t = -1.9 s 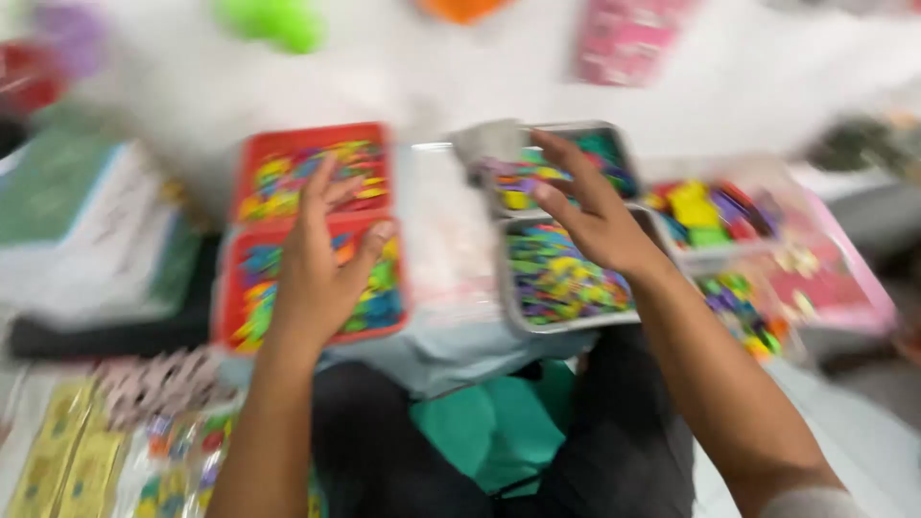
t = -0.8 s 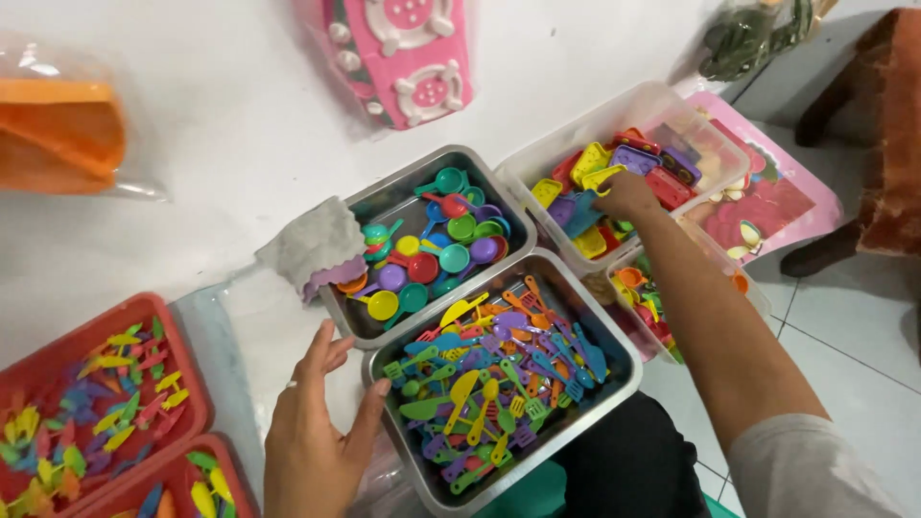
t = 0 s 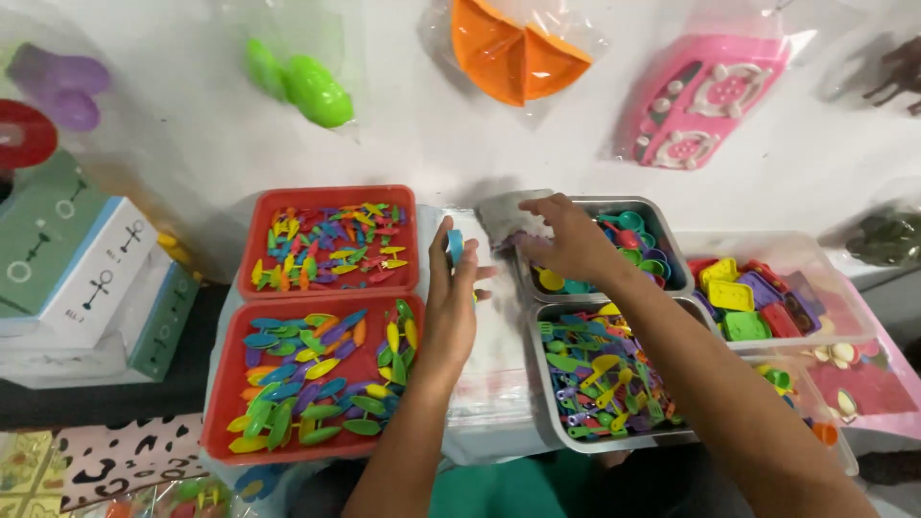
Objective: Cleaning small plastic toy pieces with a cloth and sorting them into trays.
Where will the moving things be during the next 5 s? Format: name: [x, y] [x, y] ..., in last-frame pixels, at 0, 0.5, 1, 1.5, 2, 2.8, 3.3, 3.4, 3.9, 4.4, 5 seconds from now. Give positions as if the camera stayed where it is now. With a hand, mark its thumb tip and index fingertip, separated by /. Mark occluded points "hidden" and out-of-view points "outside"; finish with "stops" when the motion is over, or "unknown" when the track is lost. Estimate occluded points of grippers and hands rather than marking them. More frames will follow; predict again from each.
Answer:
blue toy stove with yellow burners: [455, 249] [452, 274] [488, 267] [530, 306] [531, 321] [513, 274] [533, 293] [536, 307] [540, 345] [506, 303] [482, 270]
grey and purple cloth: [512, 217] [535, 190] [521, 290] [540, 284] [531, 289] [521, 315] [546, 288] [549, 287] [535, 300] [530, 297] [497, 325]
left hand: [469, 251]/[448, 222] [442, 258]/[448, 220] [472, 270]/[503, 235] [506, 279]/[546, 251] [529, 279]/[563, 258] [508, 273]/[538, 246] [550, 276]/[563, 257] [535, 278]/[555, 256] [544, 287]/[573, 322] [498, 260]/[518, 240] [421, 279]/[488, 238]
right hand: [525, 246]/[523, 206] [544, 180]/[539, 184] [534, 312]/[518, 296] [574, 291]/[560, 279] [561, 305]/[545, 285] [540, 345]/[528, 315] [567, 295]/[553, 284] [576, 291]/[562, 281] [574, 303]/[558, 291] [558, 312]/[538, 294] [517, 368]/[507, 332]

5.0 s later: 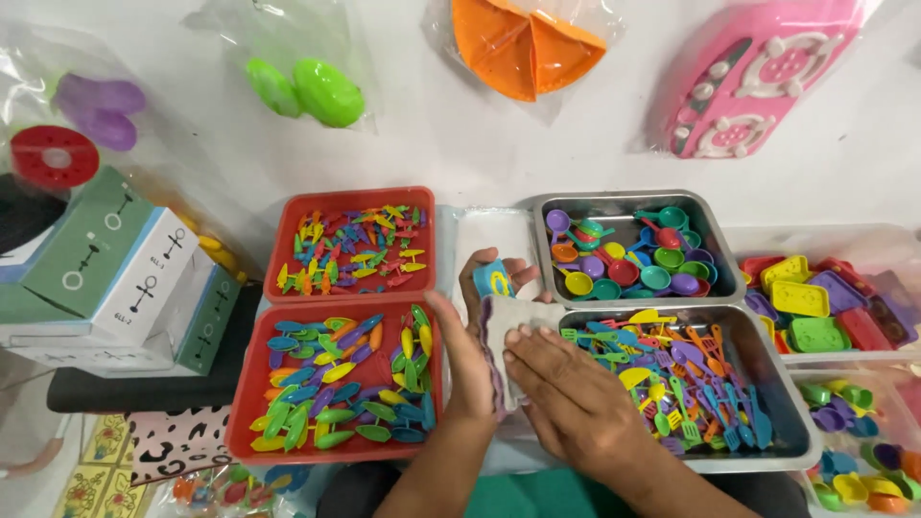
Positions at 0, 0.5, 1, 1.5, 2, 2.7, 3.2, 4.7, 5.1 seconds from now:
blue toy stove with yellow burners: [492, 285] [536, 327] [502, 286] [518, 298] [492, 301] [538, 301] [559, 321] [492, 302] [505, 304]
grey and purple cloth: [515, 340] [562, 289] [525, 322] [541, 319] [528, 329] [557, 346] [587, 328] [527, 361] [542, 335]
left hand: [421, 299]/[495, 253] [513, 305]/[548, 272] [455, 294]/[520, 249] [490, 295]/[549, 257] [446, 290]/[503, 243] [502, 306]/[559, 260] [547, 307]/[575, 261] [438, 285]/[484, 235] [459, 278]/[511, 241]
right hand: [522, 397]/[508, 359] [563, 338]/[549, 294] [529, 379]/[510, 338] [549, 371]/[533, 329] [542, 379]/[527, 349] [557, 355]/[556, 337] [590, 311]/[582, 309] [542, 380]/[538, 360] [545, 373]/[545, 347]

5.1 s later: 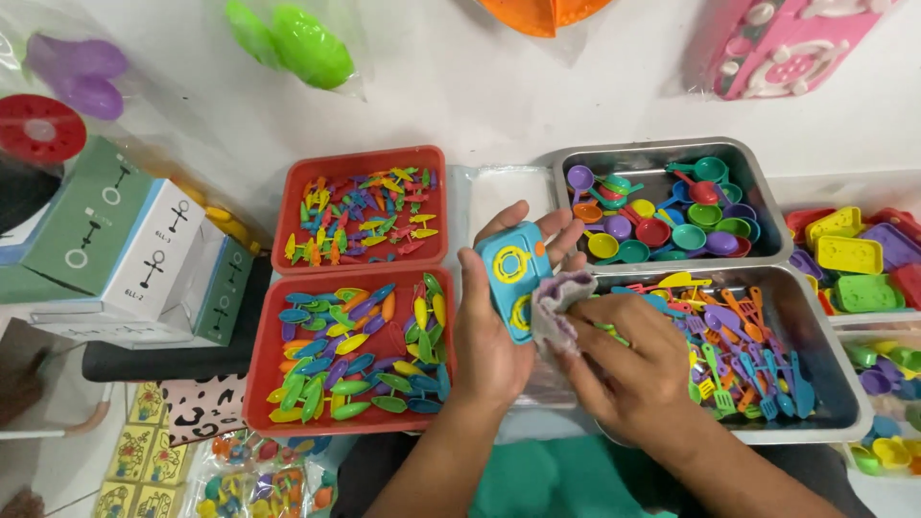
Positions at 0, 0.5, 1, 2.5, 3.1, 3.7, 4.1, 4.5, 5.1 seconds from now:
blue toy stove with yellow burners: [517, 278] [547, 286] [571, 314] [566, 296] [560, 267] [597, 262] [646, 312] [561, 280] [557, 255]
grey and purple cloth: [558, 309] [572, 308] [598, 277] [602, 265] [580, 276] [659, 284] [614, 314] [617, 316] [584, 305]
left hand: [463, 251]/[522, 205] [521, 274]/[572, 223] [557, 266]/[599, 242] [592, 266]/[583, 226] [525, 259]/[573, 209] [559, 256]/[570, 210] [604, 361]/[585, 223] [540, 318]/[534, 219] [534, 266]/[560, 204]
right hand: [562, 351]/[562, 324] [577, 332]/[571, 309] [602, 303]/[593, 274] [608, 276]/[592, 257] [580, 315]/[574, 263] [648, 287]/[652, 282] [614, 307]/[628, 287] [605, 283]/[603, 269] [584, 323]/[572, 283]

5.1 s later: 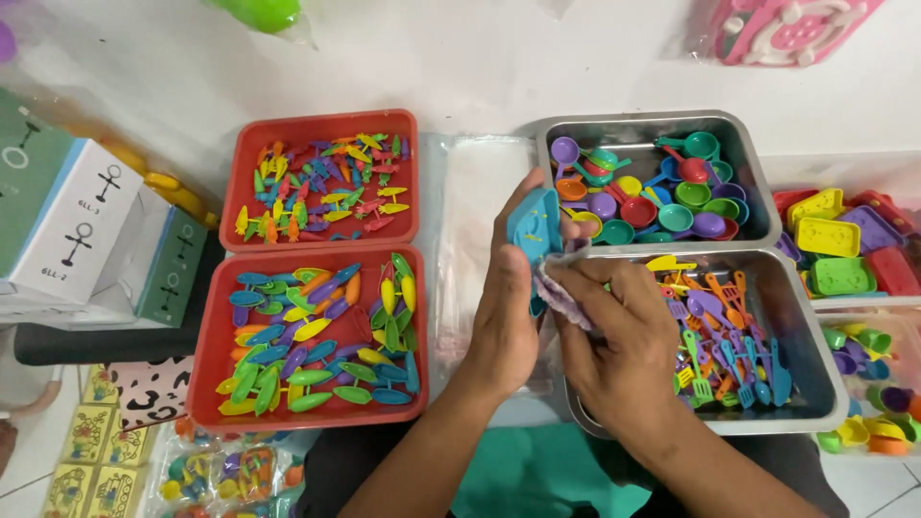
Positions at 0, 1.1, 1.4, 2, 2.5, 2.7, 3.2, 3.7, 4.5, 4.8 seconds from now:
blue toy stove with yellow burners: [534, 237] [547, 266] [541, 262] [538, 258] [562, 286] [552, 273] [549, 271] [546, 239] [531, 238] [524, 246]
grey and purple cloth: [561, 292] [570, 276] [554, 292] [564, 291] [592, 263] [595, 263] [601, 259] [558, 276] [548, 286] [575, 338]
left hand: [507, 251]/[539, 180] [513, 241]/[587, 261] [507, 239]/[585, 238] [513, 235]/[568, 220] [543, 257]/[590, 254] [519, 250]/[579, 260] [516, 242]/[569, 253] [516, 239]/[537, 293] [491, 225]/[562, 222] [474, 234]/[546, 191]
right hand: [561, 312]/[550, 269] [568, 295]/[543, 271] [559, 303]/[528, 276] [566, 316]/[547, 292] [597, 281]/[573, 258] [600, 285]/[586, 263] [614, 274]/[595, 252] [565, 290]/[550, 271] [547, 306]/[530, 285] [569, 306]/[557, 297]

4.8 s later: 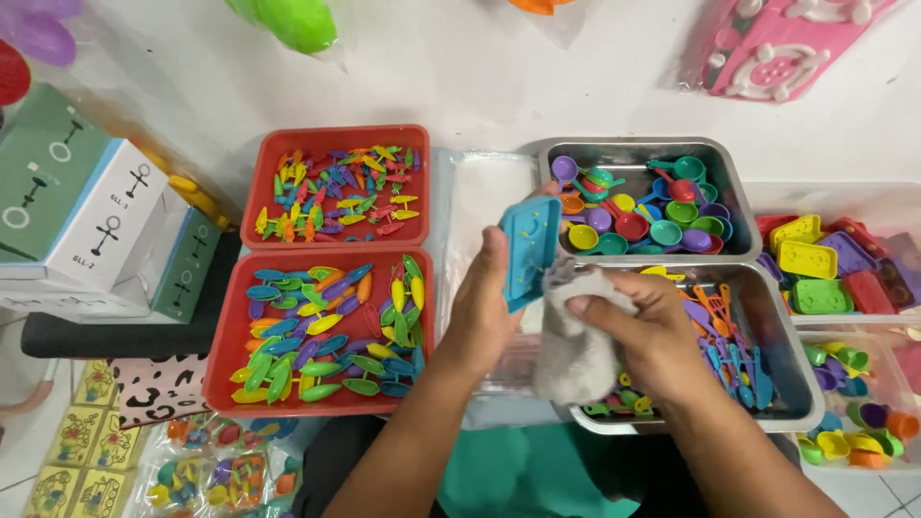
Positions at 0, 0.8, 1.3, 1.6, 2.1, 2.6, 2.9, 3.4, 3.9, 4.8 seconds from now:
blue toy stove with yellow burners: [530, 250] [524, 251] [566, 262] [533, 251] [497, 258] stops
grey and purple cloth: [578, 334] [557, 300] [601, 279] [614, 292] [692, 292] [657, 290] [660, 296] [663, 274] [545, 225] [495, 228]
left hand: [488, 231]/[555, 196] [485, 242]/[531, 184] [560, 264]/[592, 224] [559, 234]/[573, 195] [705, 284]/[622, 211] [643, 279]/[648, 275] [636, 267]/[639, 271] [605, 262]/[606, 255] [543, 212]/[531, 183] [481, 218]/[475, 219]
right hand: [573, 304]/[562, 295] [555, 317]/[537, 297] [598, 289]/[577, 268] [620, 293]/[601, 261] [695, 264]/[694, 242] [684, 273]/[684, 265] [691, 265]/[689, 257] [755, 256]/[818, 193] [894, 401]/[894, 400] [820, 391]/[846, 380]

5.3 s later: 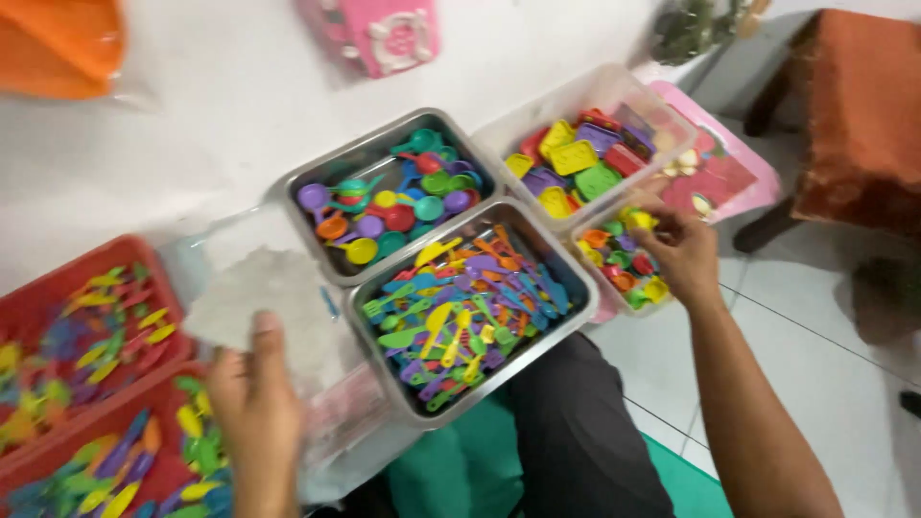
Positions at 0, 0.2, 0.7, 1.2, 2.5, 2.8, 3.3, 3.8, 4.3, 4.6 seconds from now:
grey and purple cloth: [263, 305] [296, 315] [242, 323] [258, 305] [261, 324] [289, 325] [296, 325] [266, 328] [262, 331] [238, 325]
small yellow toy pot: [639, 220] [511, 227] [238, 338] [277, 325] [276, 323] [303, 339] [301, 329] [293, 318] [303, 343] [254, 333]
left hand: [265, 329]/[281, 341] [301, 340]/[326, 364] [222, 366]/[282, 376] [209, 414]/[295, 387] [275, 353]/[258, 323] [280, 342]/[296, 316] [304, 355]/[278, 314] [290, 359]/[272, 344] [289, 339]/[283, 378] [258, 330]/[275, 319]
right hand: [635, 236]/[643, 212] [518, 258]/[518, 209] [273, 363]/[219, 341] [288, 362]/[255, 300] [296, 318]/[257, 301] [299, 315]/[245, 320] [281, 330]/[264, 304] [305, 327]/[284, 305] [282, 331]/[281, 322] [271, 347]/[233, 313]

